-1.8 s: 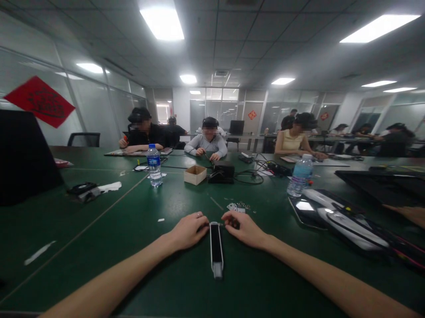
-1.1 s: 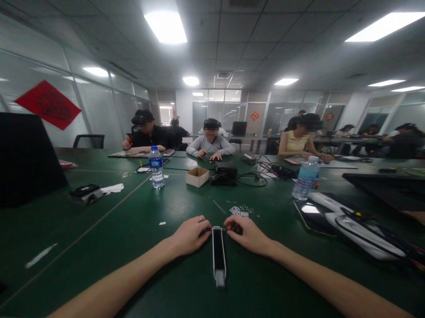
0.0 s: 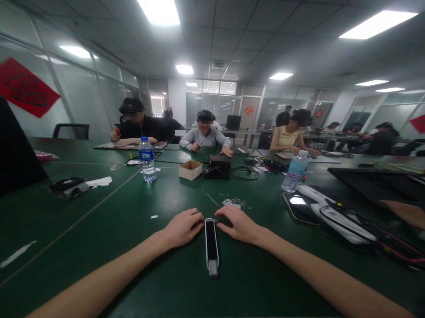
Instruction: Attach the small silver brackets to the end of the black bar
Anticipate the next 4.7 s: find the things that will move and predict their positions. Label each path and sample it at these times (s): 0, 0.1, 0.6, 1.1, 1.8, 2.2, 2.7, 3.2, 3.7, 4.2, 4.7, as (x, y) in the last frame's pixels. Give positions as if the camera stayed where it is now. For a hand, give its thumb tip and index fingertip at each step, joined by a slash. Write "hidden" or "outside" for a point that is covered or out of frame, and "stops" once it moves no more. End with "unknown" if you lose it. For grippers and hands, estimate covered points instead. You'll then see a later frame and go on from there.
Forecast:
small silver bracket plate: (236, 207) (236, 207) (236, 206) (257, 195) hidden hidden hidden hidden hidden hidden (252, 200)
right hand: (219, 225)/(215, 218) (224, 219)/(219, 211) (235, 210)/(233, 206) (257, 197)/(253, 194) (236, 200)/(233, 201) (237, 201)/(239, 203) (238, 201)/(240, 204) (239, 207)/(242, 209) (241, 208)/(243, 209) (240, 210)/(246, 214) (224, 223)/(225, 225)

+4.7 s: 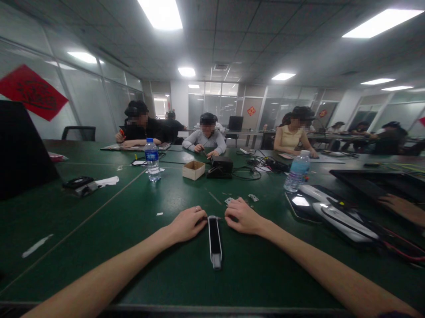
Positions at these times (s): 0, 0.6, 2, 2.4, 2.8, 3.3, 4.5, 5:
right hand: (227, 219)/(228, 222) (224, 222)/(225, 224) (221, 221)/(220, 220) (221, 222)/(220, 220) (221, 222)/(219, 220) (226, 219)/(224, 215) (249, 202)/(249, 204) (249, 203)/(248, 203)

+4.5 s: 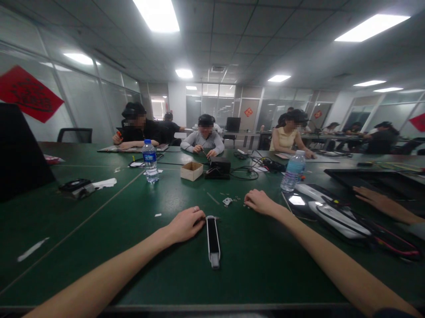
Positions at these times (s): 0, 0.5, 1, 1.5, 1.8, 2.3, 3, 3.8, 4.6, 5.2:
left hand: (203, 221)/(205, 221) (202, 221)/(204, 222) (202, 221)/(204, 222) (202, 222)/(205, 222) (203, 221)/(205, 221) (204, 221)/(205, 221) (204, 221)/(207, 218) (203, 222)/(207, 218) (202, 221)/(206, 216) (210, 226)/(214, 221)
right hand: (246, 202)/(246, 203) (247, 203)/(246, 203) (238, 201)/(237, 202) (223, 219)/(221, 219) (222, 222)/(220, 220) (219, 221)/(217, 219) (225, 216)/(222, 210) (248, 201)/(243, 202) (248, 207)/(248, 208) (217, 224)/(217, 224)

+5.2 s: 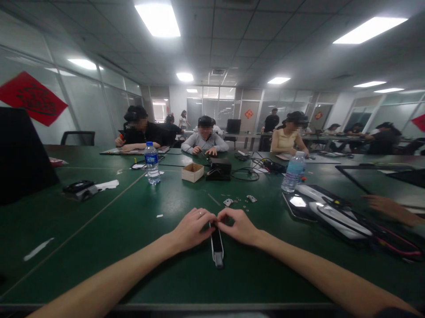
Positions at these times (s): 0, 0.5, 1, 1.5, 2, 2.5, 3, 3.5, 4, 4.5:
left hand: (211, 227)/(215, 222) (211, 225)/(213, 225) (208, 223)/(212, 221) (203, 219)/(209, 218) (201, 222)/(207, 218) (198, 221)/(205, 215) (199, 222)/(206, 217) (201, 222)/(206, 217) (205, 222)/(209, 218) (204, 223)/(208, 217)
right hand: (218, 224)/(218, 224) (217, 229)/(215, 227) (219, 230)/(213, 227) (222, 219)/(217, 219) (222, 221)/(219, 220) (222, 221)/(219, 220) (222, 221)/(219, 221) (222, 221)/(219, 221) (222, 221)/(218, 219) (238, 204)/(235, 201)

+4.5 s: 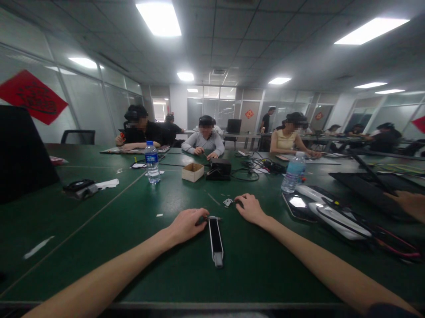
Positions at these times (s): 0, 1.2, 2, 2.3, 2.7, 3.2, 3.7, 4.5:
right hand: (238, 204)/(235, 200) (220, 216)/(219, 219) (224, 212)/(222, 215) (222, 217)/(220, 220) stops

